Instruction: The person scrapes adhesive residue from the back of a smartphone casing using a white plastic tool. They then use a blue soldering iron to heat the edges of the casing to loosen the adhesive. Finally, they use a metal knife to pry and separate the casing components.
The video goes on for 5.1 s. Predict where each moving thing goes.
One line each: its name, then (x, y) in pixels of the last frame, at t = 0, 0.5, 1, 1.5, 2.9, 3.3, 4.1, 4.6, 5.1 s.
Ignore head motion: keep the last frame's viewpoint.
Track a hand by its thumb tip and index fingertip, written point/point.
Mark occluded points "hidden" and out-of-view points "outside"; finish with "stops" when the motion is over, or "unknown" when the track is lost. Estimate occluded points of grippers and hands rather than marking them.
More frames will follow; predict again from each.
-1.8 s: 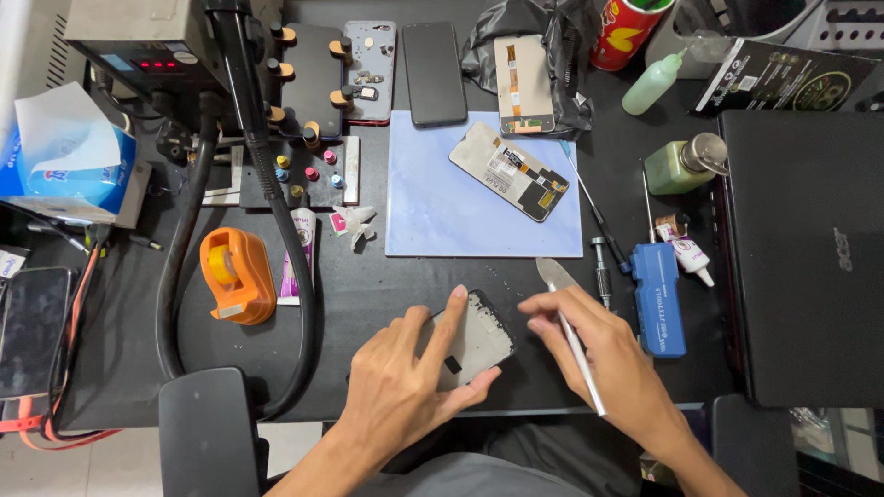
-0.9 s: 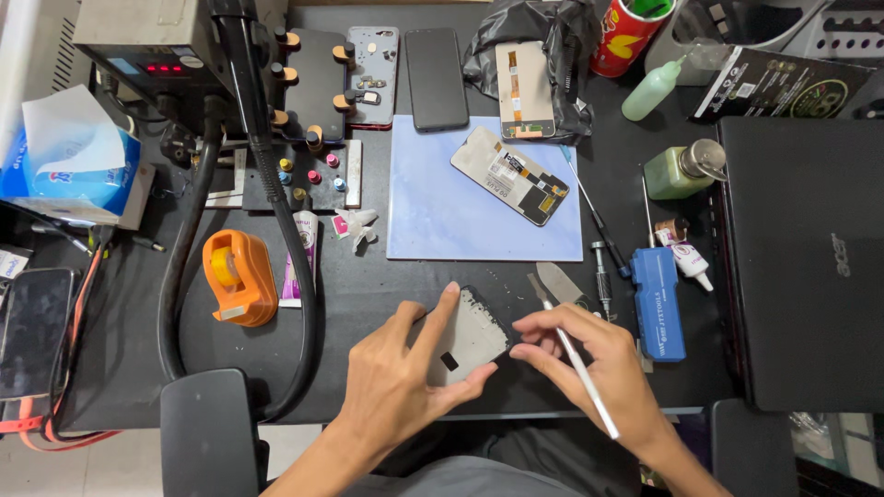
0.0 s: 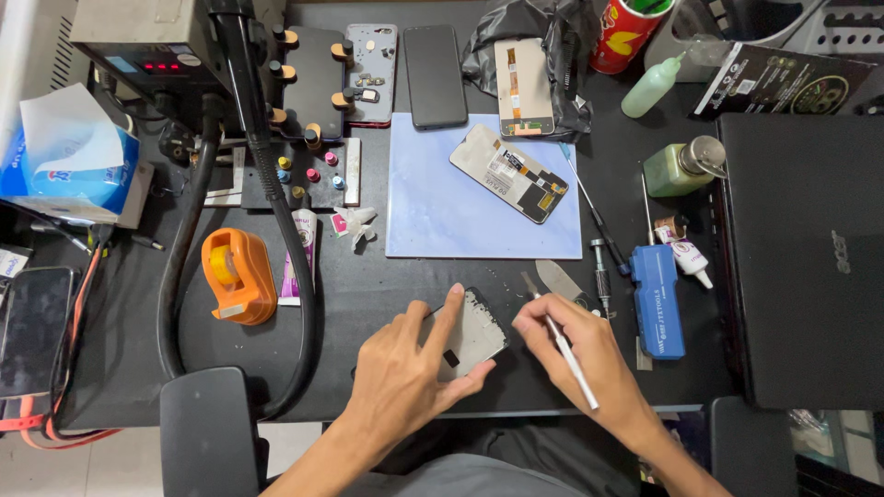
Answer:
gray smartphone casing with black edges: (435, 348) (431, 351) (432, 353) (417, 325) stops
silver-white precision knife: (559, 341) (531, 357) (526, 352) (522, 363) stops
left hand: (488, 369)/(454, 288) (475, 365)/(460, 293) (477, 370)/(457, 295) (464, 344)/(435, 277) stops
right hand: (521, 325)/(526, 323) (501, 345)/(511, 337) (508, 346)/(516, 336) (498, 349)/(503, 332) (493, 348)/(502, 341) stops

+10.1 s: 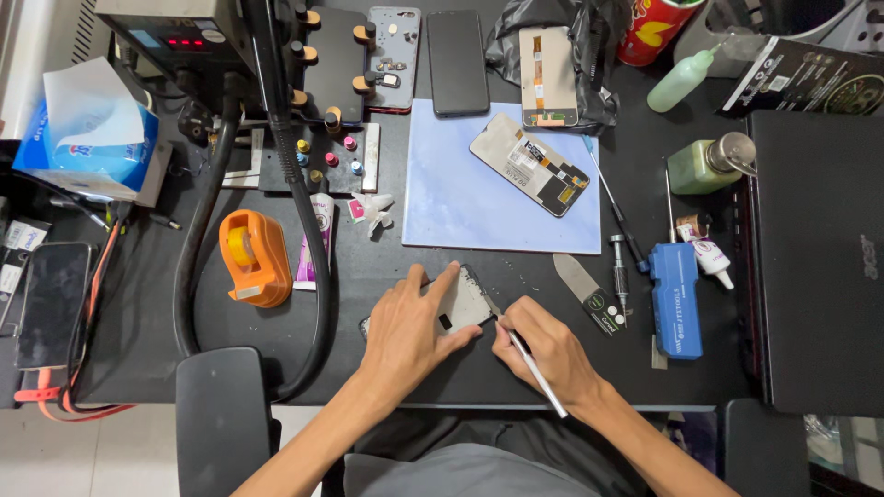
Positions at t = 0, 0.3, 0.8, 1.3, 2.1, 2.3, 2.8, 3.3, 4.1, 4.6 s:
silver-white precision knife: (528, 359) (528, 358) (529, 360) (526, 356) (526, 360) (523, 354) (520, 348) (524, 356) (517, 349) (536, 341)
right hand: (500, 334)/(508, 327) (501, 331)/(509, 324) (499, 330)/(509, 323) (496, 331)/(507, 322) (494, 326)/(506, 320) (493, 323)/(503, 316) (492, 321)/(499, 312) (494, 324)/(502, 316) (492, 318)/(497, 308) (503, 297)/(512, 288)

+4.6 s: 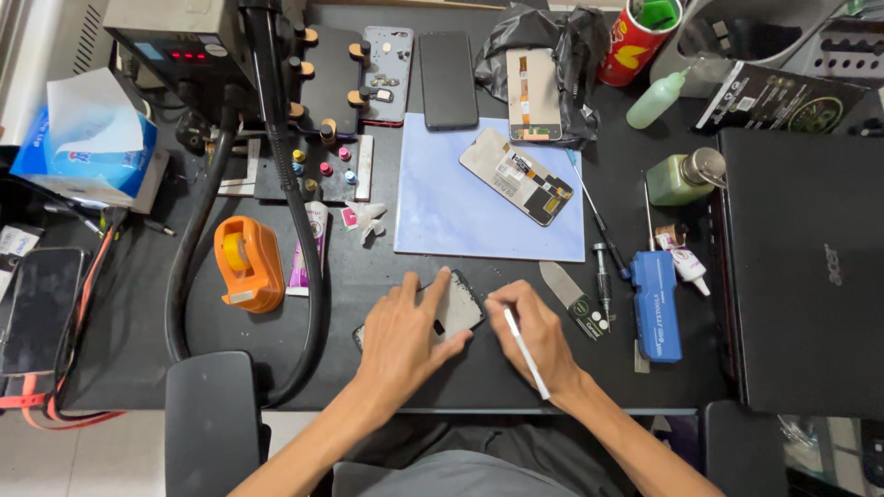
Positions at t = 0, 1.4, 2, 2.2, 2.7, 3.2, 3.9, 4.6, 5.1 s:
gray smartphone casing with black edges: (421, 320) (435, 340) (443, 337) (444, 338) (443, 338) (442, 337) (455, 344) (500, 326) (516, 322)
silver-white precision knife: (524, 348) (518, 333) (558, 318) (567, 318) (547, 312) (569, 309) (581, 341) (626, 309) (655, 308)
left hand: (464, 338)/(443, 270) (470, 364)/(471, 292) (487, 364)/(473, 281) (489, 366)/(473, 282) (489, 364)/(469, 282) (489, 361)/(467, 280) (499, 375)/(465, 302) (481, 373)/(442, 273) (480, 372)/(432, 283)
right hand: (492, 305)/(500, 296) (498, 321)/(503, 308) (512, 304)/(518, 313) (517, 298)/(517, 312) (516, 288)/(528, 293) (525, 288)/(514, 285) (512, 315)/(525, 343) (558, 286)/(544, 286) (597, 283)/(569, 285)

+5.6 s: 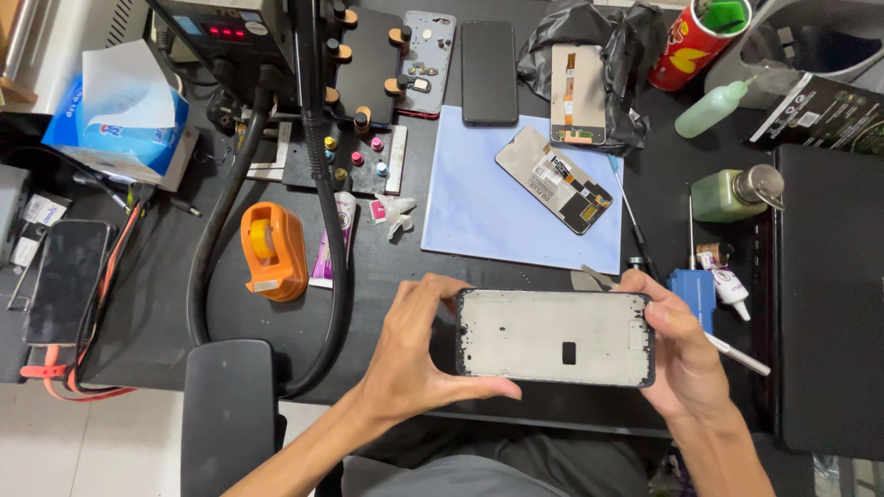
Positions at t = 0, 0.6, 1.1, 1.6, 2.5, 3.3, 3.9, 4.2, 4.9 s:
gray smartphone casing with black edges: (555, 337) (555, 340) (545, 346) (535, 341) (485, 361) (486, 361) (486, 360) (484, 360) (478, 355)
silver-white precision knife: (698, 333) (693, 328) (666, 321) (668, 325) (541, 376) (527, 367) (529, 365) (534, 358) (545, 376)
left hand: (514, 390)/(464, 294) (515, 398)/(458, 300) (512, 403)/(444, 313) (494, 378)/(449, 299) (484, 322)/(474, 322) (484, 321)/(477, 321) (484, 320)/(476, 322) (483, 319)/(479, 320) (477, 315)/(469, 315)
right hand: (655, 306)/(620, 295) (652, 304)/(614, 300) (631, 302)/(595, 293) (617, 313)/(595, 305) (509, 345)/(514, 331) (500, 332)/(507, 323) (497, 332)/(507, 322) (501, 328)/(506, 317) (510, 350)/(513, 342)

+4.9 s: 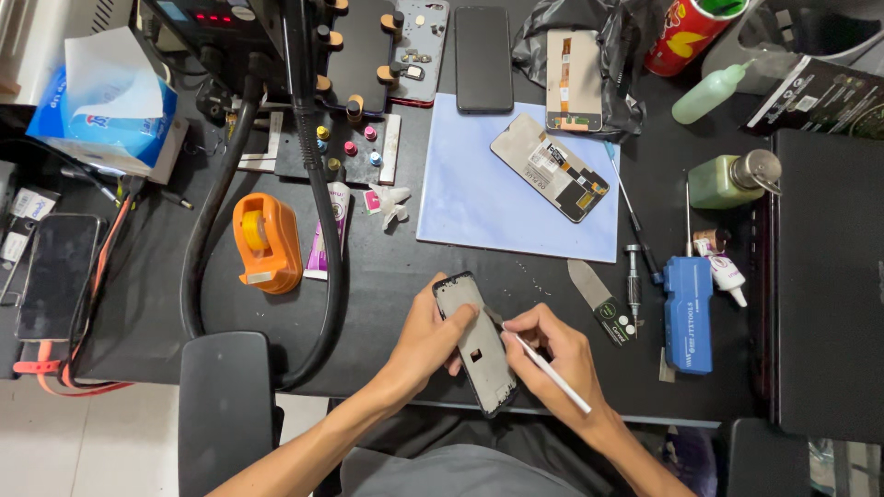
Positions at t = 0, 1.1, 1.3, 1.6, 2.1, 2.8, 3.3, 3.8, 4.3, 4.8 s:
gray smartphone casing with black edges: (475, 345) (473, 339) (450, 317) (447, 305) (433, 296) (393, 260) (356, 245) (375, 254) (392, 266) (396, 267)
silver-white precision knife: (543, 364) (534, 325) (584, 317) (600, 300) (577, 318) (588, 292) (553, 302) (562, 325) (630, 300) (630, 300)
left hand: (474, 305)/(466, 305) (469, 298)/(471, 300) (462, 286)/(458, 260) (459, 319)/(471, 282) (444, 310)/(460, 274) (386, 228)/(394, 238) (339, 211)/(351, 215) (367, 224)/(377, 226) (389, 232)/(398, 238) (393, 238)/(400, 245)
right hand: (507, 339)/(511, 331) (499, 309)/(501, 293) (541, 290)/(545, 278) (572, 277)/(576, 267) (554, 305)/(553, 286) (600, 329)/(573, 277) (434, 314)/(428, 255) (559, 332)/(574, 299) (520, 315)/(530, 271) (510, 350)/(527, 280)

